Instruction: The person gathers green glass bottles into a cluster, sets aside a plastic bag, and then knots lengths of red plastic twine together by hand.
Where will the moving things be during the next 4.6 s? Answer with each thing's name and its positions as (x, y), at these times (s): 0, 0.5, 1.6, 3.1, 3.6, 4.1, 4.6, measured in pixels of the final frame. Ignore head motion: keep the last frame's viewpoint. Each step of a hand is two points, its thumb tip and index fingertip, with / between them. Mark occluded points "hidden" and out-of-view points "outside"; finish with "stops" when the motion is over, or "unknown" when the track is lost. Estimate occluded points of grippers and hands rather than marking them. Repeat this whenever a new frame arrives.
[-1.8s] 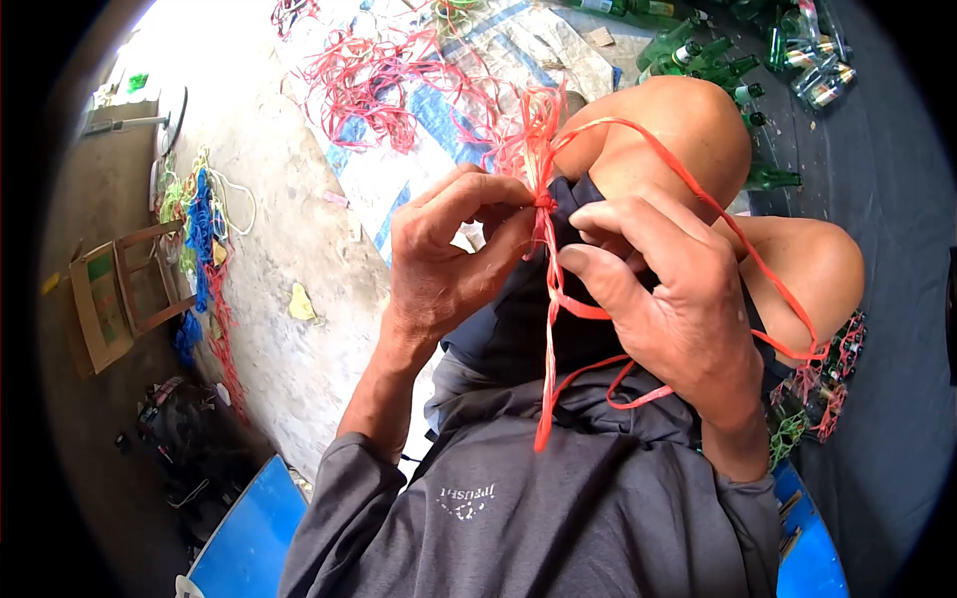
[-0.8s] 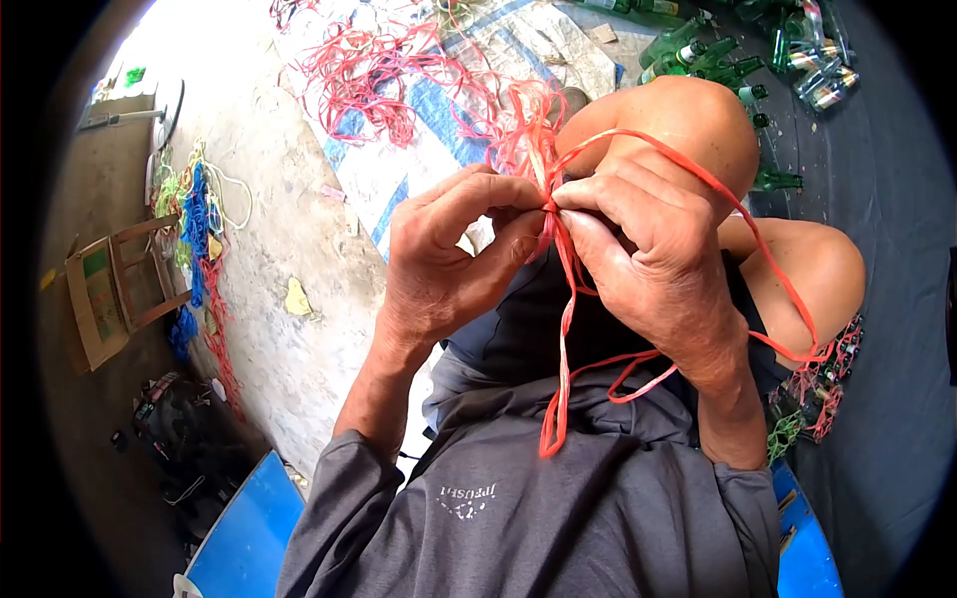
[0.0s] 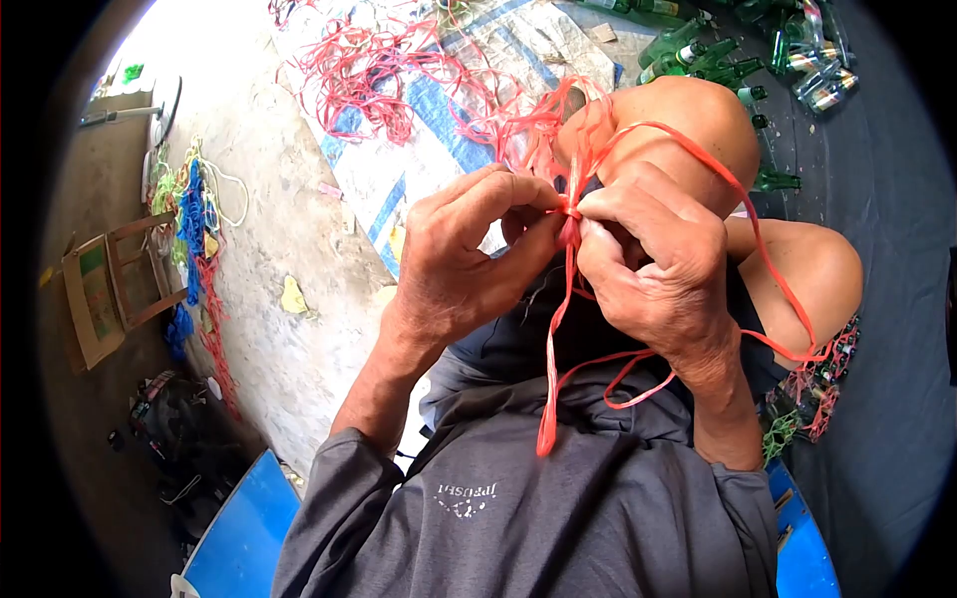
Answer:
red plastic twine: (571, 212) (582, 214) (580, 215) (590, 222) (584, 222) (602, 205) (602, 214)
left hand: (550, 219)/(554, 201) (568, 218)/(561, 191) (556, 218)/(554, 214) (567, 215)/(563, 210) (563, 214)/(554, 212) (547, 204)/(558, 185) (564, 219)/(581, 198)
right hand: (603, 221)/(594, 214) (612, 223)/(603, 211) (612, 223)/(613, 210) (612, 218)/(618, 212) (608, 215)/(612, 207) (627, 200)/(623, 205) (620, 208)/(618, 211)

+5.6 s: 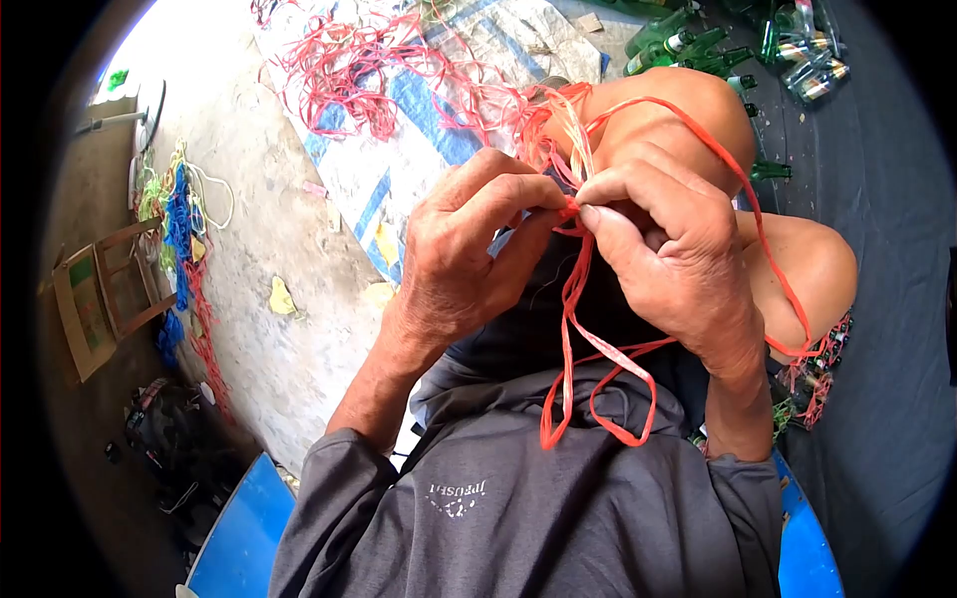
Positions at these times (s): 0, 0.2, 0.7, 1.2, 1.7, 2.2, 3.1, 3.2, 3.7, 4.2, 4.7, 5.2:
red plastic twine: (573, 212) (578, 211) (581, 209) (613, 197) (638, 179) (607, 184) (601, 206) (603, 206) (610, 198) (603, 182) (606, 183) (584, 181)
left hand: (550, 215)/(554, 198) (548, 214)/(554, 198) (548, 204)/(551, 186) (497, 174)/(494, 165) (461, 137)/(470, 112) (568, 191)/(592, 160) (544, 221)/(553, 206) (544, 224)/(551, 209) (565, 199)/(553, 180) (562, 168)/(559, 158) (565, 180)/(572, 172) (519, 144)/(544, 158)
right hand: (599, 206)/(595, 196) (600, 197)/(599, 196) (612, 204)/(614, 196) (638, 196)/(633, 190) (659, 182)/(649, 167) (627, 195)/(627, 189) (629, 206)/(630, 194) (632, 207)/(632, 196) (635, 208)/(638, 199) (615, 212)/(638, 189) (602, 214)/(616, 212) (600, 219)/(614, 224)

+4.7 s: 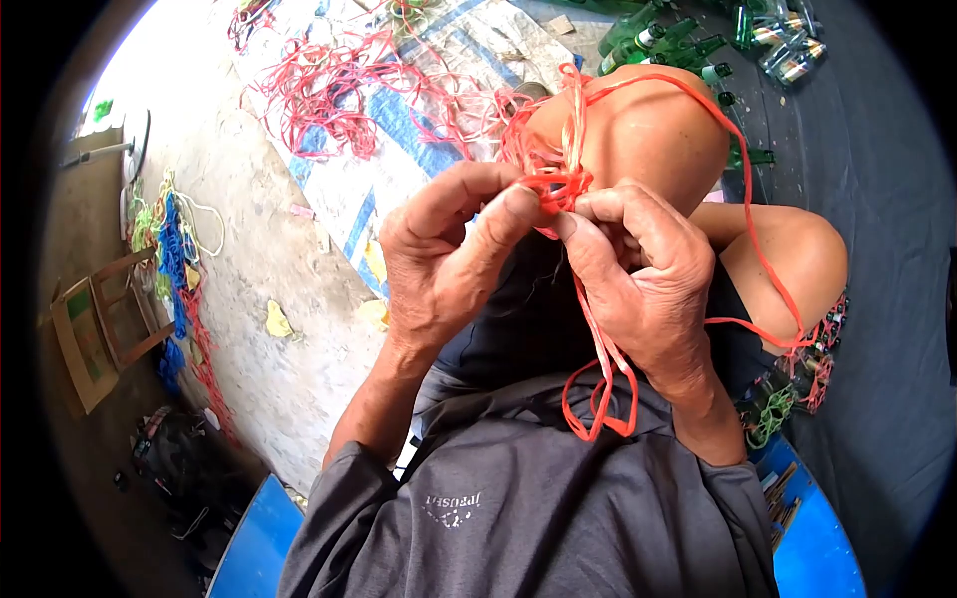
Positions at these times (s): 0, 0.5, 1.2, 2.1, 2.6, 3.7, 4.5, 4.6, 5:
red plastic twine: (565, 191) (544, 192) (543, 198) (536, 204) (543, 201) (528, 211) (525, 225) (525, 228) (527, 212)
left hand: (523, 194)/(531, 184) (475, 162)/(504, 172) (521, 206)/(515, 165) (490, 205)/(510, 162) (492, 206)/(461, 170) (500, 197)/(491, 200) (499, 190)/(495, 198) (500, 190)/(497, 199) (501, 205)/(497, 209)
right hand: (565, 223)/(578, 220) (564, 228)/(578, 231) (553, 238)/(558, 226) (562, 205)/(562, 201) (566, 203)/(572, 196) (557, 219)/(558, 212) (554, 233)/(548, 224) (554, 234)/(550, 224) (538, 228)/(545, 212)

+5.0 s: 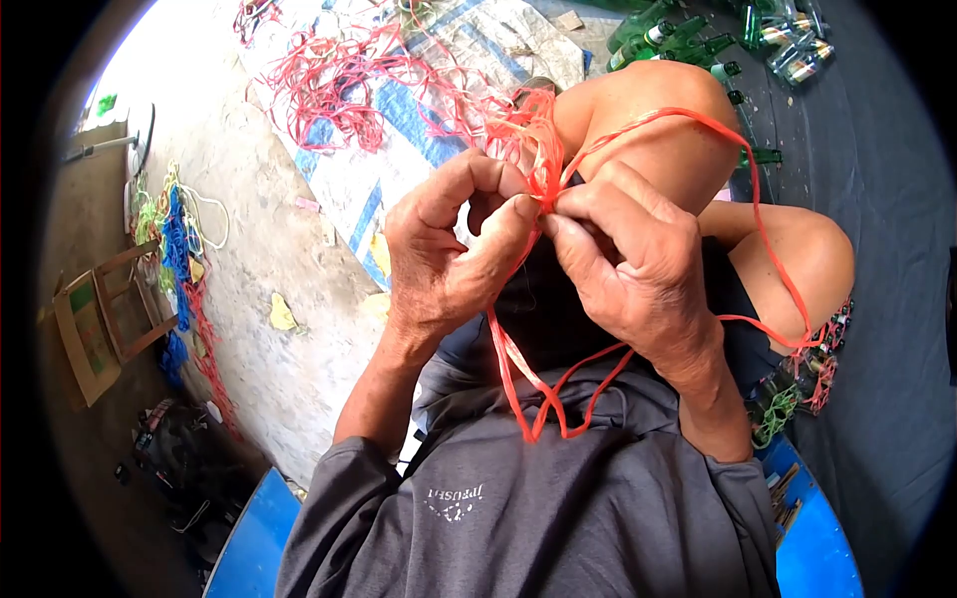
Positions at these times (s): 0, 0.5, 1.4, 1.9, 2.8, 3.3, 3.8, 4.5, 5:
red plastic twine: (544, 203) (518, 196) (493, 162) (462, 162) (447, 166) (462, 155) (499, 147) (550, 158) (561, 147)
left hand: (518, 196)/(514, 200) (481, 166)/(482, 169) (409, 156)/(434, 129) (378, 157)/(409, 131) (366, 158)/(393, 142) (399, 155)/(421, 146) (435, 151)/(437, 151) (497, 160)/(498, 150) (519, 183)/(517, 176)
right hand: (554, 220)/(563, 203) (564, 242)/(562, 238) (610, 243)/(615, 213) (682, 165)/(685, 161) (838, 235)/(835, 218) (867, 259)/(867, 239) (903, 288)/(904, 268) (927, 325)/(929, 304) (940, 352)/(943, 333)

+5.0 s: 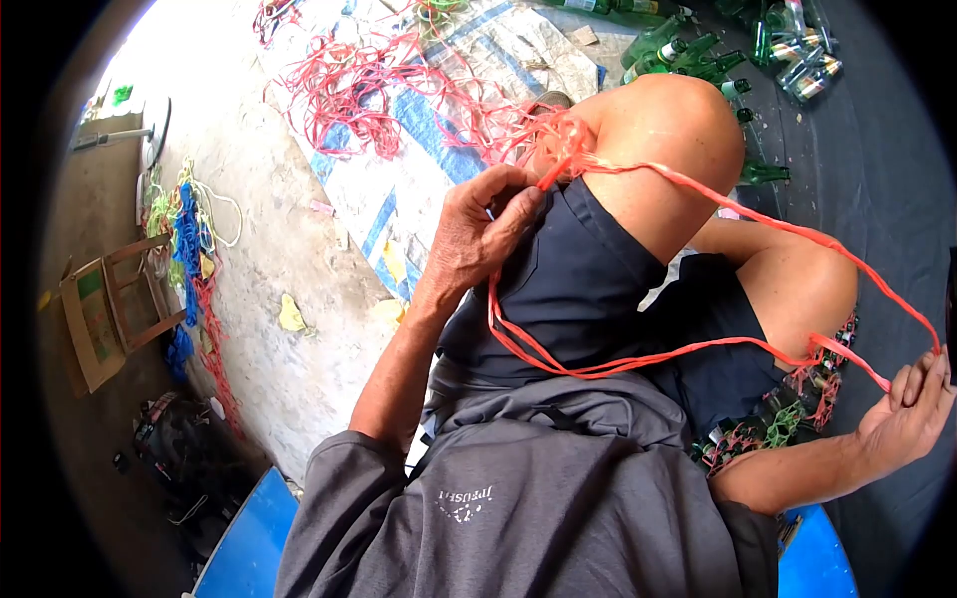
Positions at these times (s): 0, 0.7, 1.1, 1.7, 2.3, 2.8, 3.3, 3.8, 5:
red plastic twine: (577, 163) (641, 125) (679, 128) (684, 135) (680, 171) (761, 226) (744, 261) (731, 236) (648, 61)
left hand: (535, 196)/(533, 189) (416, 141)/(427, 142) (381, 150)/(389, 145) (357, 152)/(364, 150) (394, 120)/(383, 95) (782, 201)/(811, 188) (769, 243)/(787, 233) (747, 232)/(740, 222) outside/(569, 19)
right hand: (939, 364)/(942, 345) (935, 414)/(939, 397) (916, 432)/(918, 414) (894, 457)/(899, 442) (893, 460)/(899, 441) (893, 462)/(901, 443) (894, 454)/(901, 436) (879, 443)/(885, 429) (863, 412)/(866, 403)

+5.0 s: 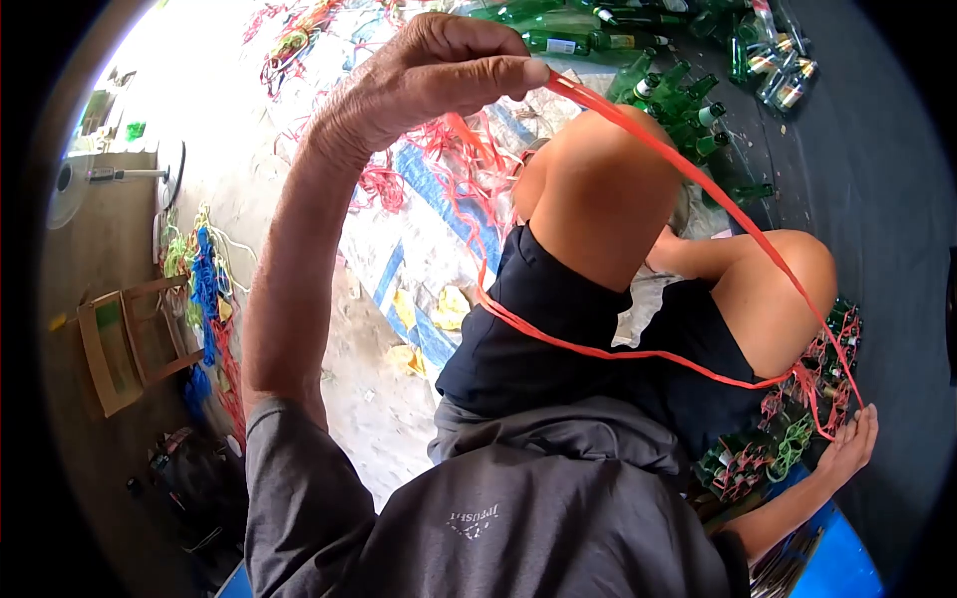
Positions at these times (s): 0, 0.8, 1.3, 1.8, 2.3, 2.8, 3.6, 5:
red plastic twine: (606, 108) (550, 95) (601, 135) (827, 260) (784, 255) (782, 286) (742, 395) (679, 378)
left hand: (533, 72)/(511, 93) (421, 34)/(397, 66) outside/(431, 30) (828, 212)/(790, 193) (778, 238)/(753, 215) (769, 250)/(746, 236) (777, 425)/(806, 406) (625, 390)/(603, 381)
right hand: (868, 412)/(870, 403) (839, 425)/(842, 418) (813, 451)/(817, 444) (848, 396)/(864, 378) (804, 320)/(795, 300) (862, 394)/(850, 390) (738, 437)/(726, 438) (799, 398)/(787, 398)

